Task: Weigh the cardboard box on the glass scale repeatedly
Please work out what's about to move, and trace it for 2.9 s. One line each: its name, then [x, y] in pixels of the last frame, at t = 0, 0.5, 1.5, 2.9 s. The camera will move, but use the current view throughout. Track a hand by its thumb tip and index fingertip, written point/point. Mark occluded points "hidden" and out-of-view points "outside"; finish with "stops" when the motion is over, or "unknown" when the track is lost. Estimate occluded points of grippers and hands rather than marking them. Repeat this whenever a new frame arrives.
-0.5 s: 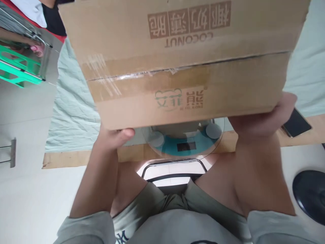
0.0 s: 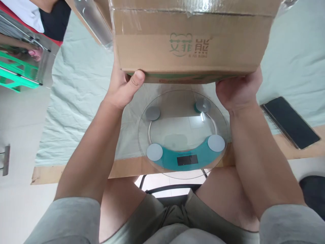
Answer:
brown cardboard box with green coconut print: [192, 37] [190, 43] [191, 51] [183, 63]
left hand: [138, 93]/[144, 55] [137, 69]/[148, 59] [128, 126]/[109, 140] [135, 82]/[126, 48]
right hand: [245, 57]/[230, 68] [238, 50]/[221, 59] [245, 103]/[247, 118] [219, 67]/[226, 46]

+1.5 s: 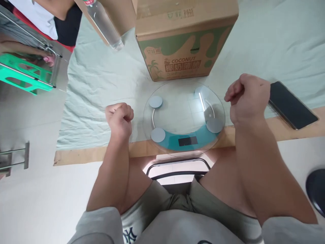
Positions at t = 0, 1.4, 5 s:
brown cardboard box with green coconut print: [184, 37] [180, 53] [198, 90]
left hand: [133, 106]/[118, 120] [138, 74]/[129, 43] [112, 134]/[127, 125]
right hand: [235, 81]/[237, 95] [213, 54]/[218, 33] unknown

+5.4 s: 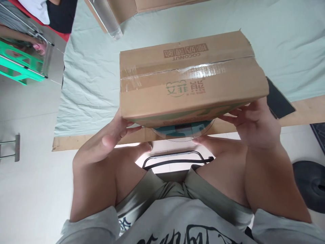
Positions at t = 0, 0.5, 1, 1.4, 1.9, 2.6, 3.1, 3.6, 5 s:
brown cardboard box with green coconut print: [190, 81] [186, 79] [185, 77] [186, 51] [176, 19] [177, 36] [175, 35] stops
left hand: [107, 157]/[144, 113] [134, 155]/[142, 98] [136, 166]/[138, 107] [133, 128]/[134, 74] [132, 52]/[136, 21] [144, 40]/[142, 31] [149, 43]/[145, 30] [123, 24]/[109, 11] [128, 105]/[116, 111]
right hand: [237, 113]/[235, 90] [222, 130]/[220, 99] [221, 128]/[223, 100] [223, 111]/[229, 70] [208, 57]/[214, 6] [207, 61]/[208, 26] unknown

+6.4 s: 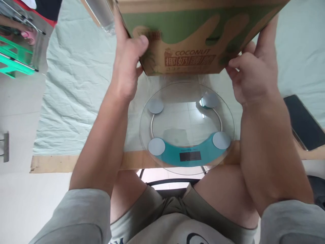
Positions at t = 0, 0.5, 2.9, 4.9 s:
brown cardboard box with green coconut print: [193, 34] [227, 111] [213, 104] [213, 104]

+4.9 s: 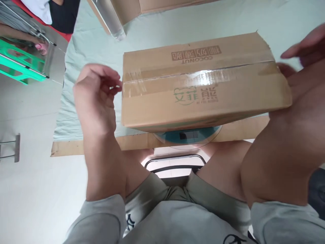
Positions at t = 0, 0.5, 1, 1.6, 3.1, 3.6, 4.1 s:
brown cardboard box with green coconut print: [201, 83] [202, 84] [206, 81] [204, 82] [182, 41] [183, 35] [183, 35]

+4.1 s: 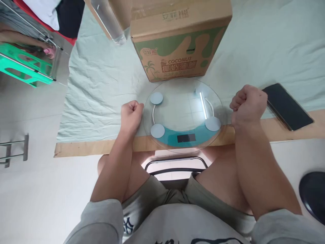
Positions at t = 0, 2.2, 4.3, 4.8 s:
brown cardboard box with green coconut print: [179, 39] [172, 43] [205, 91] [205, 91]
right hand: [238, 90]/[250, 101] [218, 65]/[229, 13] unknown

